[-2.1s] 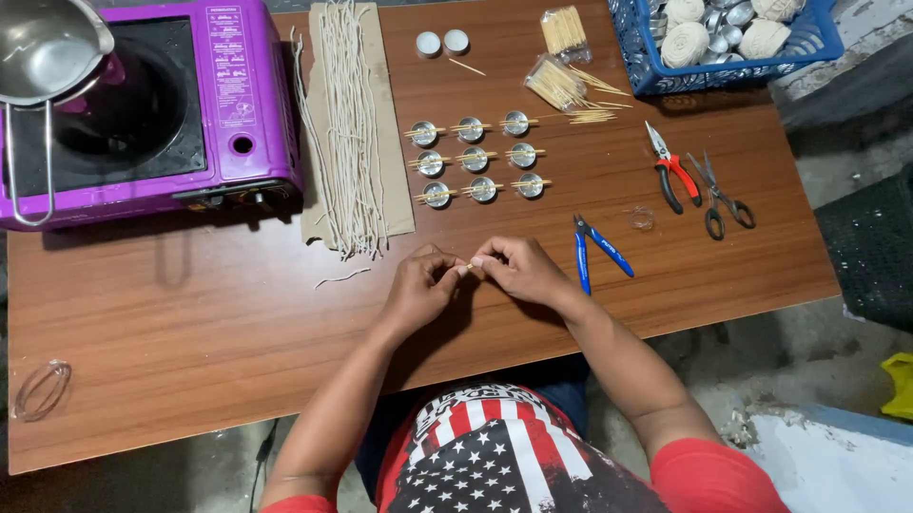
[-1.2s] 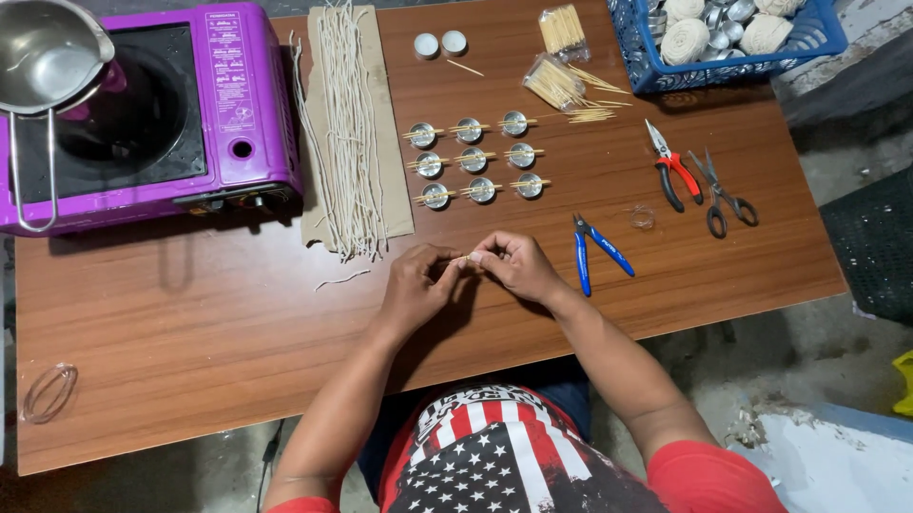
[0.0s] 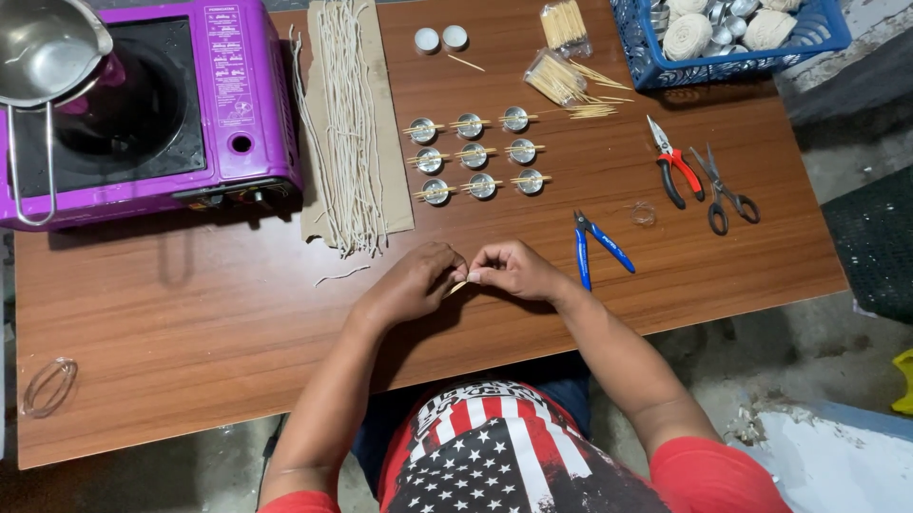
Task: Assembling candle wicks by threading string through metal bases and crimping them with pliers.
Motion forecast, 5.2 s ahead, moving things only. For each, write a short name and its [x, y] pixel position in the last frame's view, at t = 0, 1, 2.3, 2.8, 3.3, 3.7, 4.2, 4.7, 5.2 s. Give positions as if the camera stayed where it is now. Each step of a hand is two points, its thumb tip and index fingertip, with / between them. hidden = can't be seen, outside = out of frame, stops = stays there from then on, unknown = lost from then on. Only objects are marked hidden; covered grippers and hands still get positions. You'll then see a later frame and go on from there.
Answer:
pair of toothpicks bound with thin wire: [459, 285] [467, 267] stops
right hand: [470, 277]/[468, 276] [472, 266]/[472, 265] [474, 258]/[477, 257] [474, 259]/[475, 259] [474, 258]/[475, 259] [472, 259]/[474, 258] [472, 260]/[472, 259] [471, 263]/[473, 262] [476, 255]/[475, 255]

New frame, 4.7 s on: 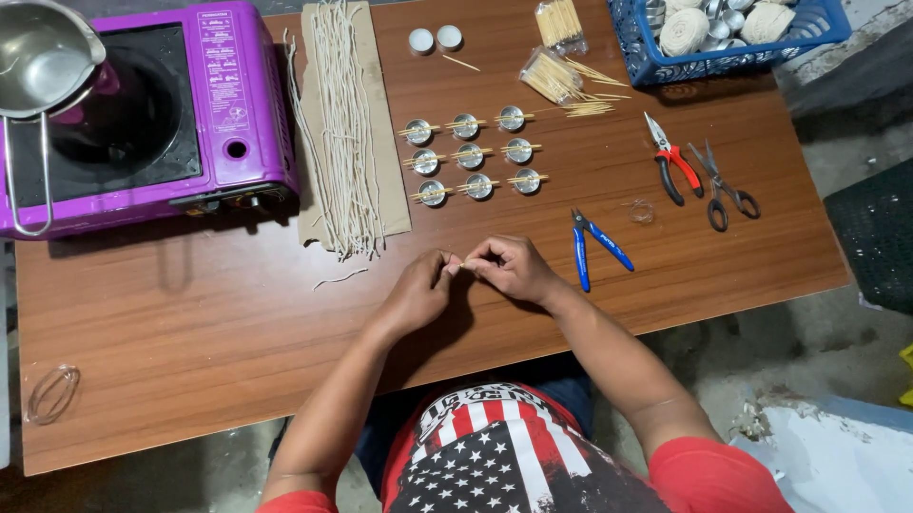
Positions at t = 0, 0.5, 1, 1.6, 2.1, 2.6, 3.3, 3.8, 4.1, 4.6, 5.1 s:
pair of toothpicks bound with thin wire: [461, 265] [459, 263] [465, 259] [465, 257] [466, 258] [466, 254] [462, 252] [455, 242] [447, 239] [450, 250] [454, 251]
red and black needle-nose pliers: [668, 155] [668, 155] [668, 155] [668, 155] [668, 155] [668, 155] [668, 155] [674, 153] [691, 155] [506, 282] [500, 279]
left hand: [455, 268]/[458, 268] [464, 270]/[465, 265] [459, 262]/[459, 260] [464, 263]/[458, 258] [463, 262]/[458, 257] [454, 259]/[456, 256] [452, 257]/[453, 253] [449, 249]/[450, 244] [441, 245]/[440, 238] [439, 255]/[439, 250] [445, 257]/[447, 251]
right hand: [468, 264]/[469, 263] [473, 256]/[471, 256] [473, 257]/[474, 257] [471, 257]/[468, 252] [470, 256]/[469, 255] [477, 251]/[474, 250] [601, 180]/[617, 172] [666, 157]/[688, 162] [696, 165]/[684, 181] [500, 323]/[510, 304] [492, 306]/[507, 295]

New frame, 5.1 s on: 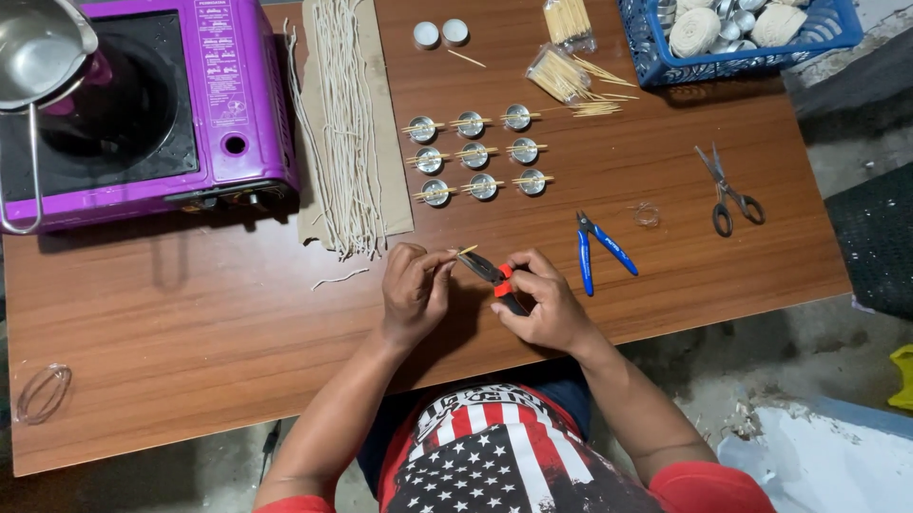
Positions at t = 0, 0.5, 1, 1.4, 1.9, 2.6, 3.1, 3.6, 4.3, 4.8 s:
pair of toothpicks bound with thin wire: [459, 254] [461, 254] [466, 256] [465, 258] [464, 255] [465, 255] [467, 285] [468, 299] stops
red and black needle-nose pliers: [505, 284] [504, 286] [506, 285] [507, 284] [506, 283] [505, 283] [517, 294] [516, 301] [510, 303] [509, 306]
left hand: [449, 260]/[452, 254] [453, 262]/[453, 255] [455, 262]/[456, 257] [456, 262]/[459, 257] [456, 260]/[458, 256] [459, 263]/[459, 256] [461, 292]/[462, 287] [462, 302]/[465, 297] stops
right hand: [496, 309]/[511, 298] [496, 313]/[514, 304] [499, 309]/[519, 306] [503, 301]/[520, 304] [504, 300]/[519, 302] [500, 309]/[518, 303] [505, 318]/[527, 308] [511, 312]/[519, 311] [506, 314]/[516, 312] [506, 318]/[514, 317]

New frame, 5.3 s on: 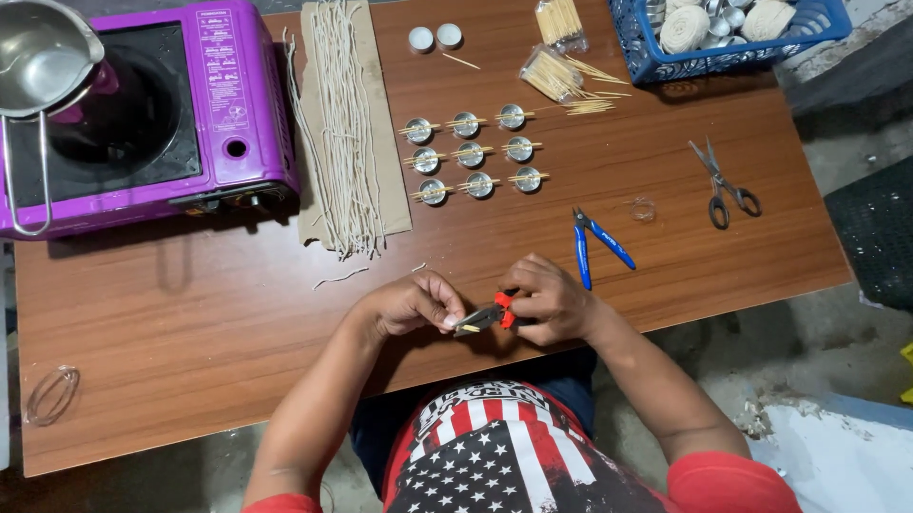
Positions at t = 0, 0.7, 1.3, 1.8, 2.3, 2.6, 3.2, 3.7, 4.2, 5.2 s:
pair of toothpicks bound with thin wire: [462, 326] [462, 346] [460, 341] [459, 331] [463, 302] [471, 302] [472, 303] [470, 304] [473, 293] [474, 282]
left hand: [456, 327]/[465, 320] [457, 343]/[467, 335] [454, 338]/[465, 332] [454, 329]/[465, 320] [458, 309]/[463, 303] [473, 310]/[472, 308] [470, 308]/[472, 304] [464, 311]/[466, 305] [480, 310]/[481, 303] [464, 292]/[465, 285]

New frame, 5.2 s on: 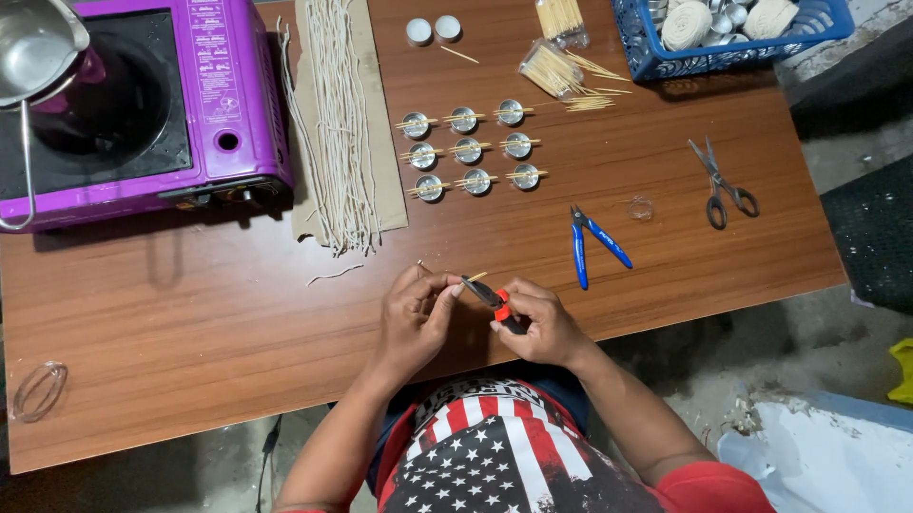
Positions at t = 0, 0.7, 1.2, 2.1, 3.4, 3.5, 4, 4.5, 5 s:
pair of toothpicks bound with thin wire: [469, 279] [471, 278] [469, 277] [466, 273] [466, 271] [468, 274] [471, 306] [469, 313] [468, 314]
left hand: [459, 289]/[460, 282] [460, 286]/[462, 280] [459, 285]/[462, 278] [454, 282]/[457, 276] [456, 278]/[458, 272] [457, 280]/[460, 275] [461, 313]/[465, 308] [462, 320]/[465, 312] [461, 322]/[462, 316]
right hand: [496, 326]/[516, 327] [490, 328]/[518, 328] [489, 326]/[517, 326] [480, 338]/[511, 327] [482, 330]/[510, 323] [489, 323]/[517, 322] [504, 330]/[522, 319] [508, 327]/[520, 323] [500, 330]/[515, 327]

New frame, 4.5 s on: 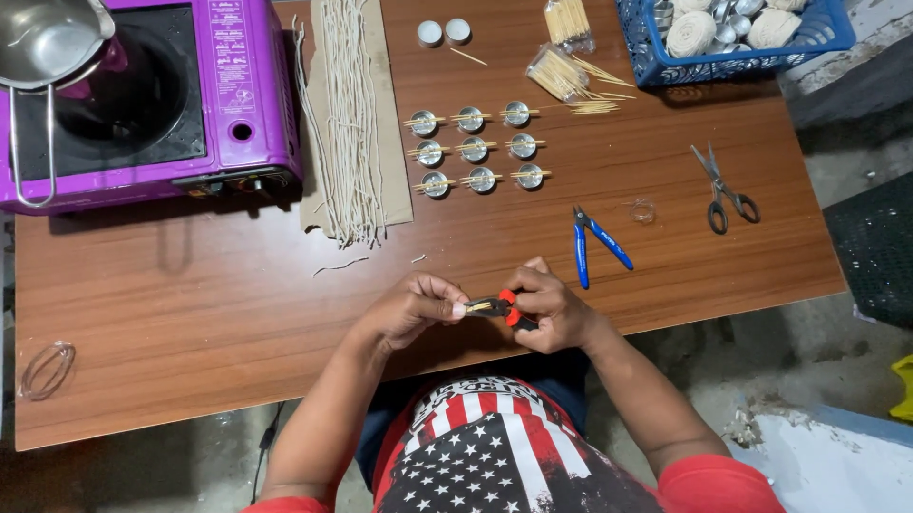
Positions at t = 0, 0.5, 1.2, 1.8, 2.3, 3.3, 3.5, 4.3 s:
pair of toothpicks bound with thin wire: [472, 308] [471, 310] [469, 307] [466, 301] [465, 283] [458, 272] stops
red and black needle-nose pliers: [511, 306] [508, 308] [505, 308] [503, 307] [499, 305] [494, 310] [492, 312] [503, 310]
left hand: [465, 314]/[468, 307] [463, 317]/[465, 311] [461, 314]/[465, 307] [460, 312]/[464, 305] [455, 290]/[456, 282] [449, 283]/[451, 276] stops
right hand: [510, 323]/[522, 320] [501, 326]/[517, 323] [496, 331]/[514, 321] [497, 337]/[514, 323] [490, 336]/[511, 325] [487, 341]/[509, 330] [486, 345]/[507, 336] [499, 341]/[515, 335]

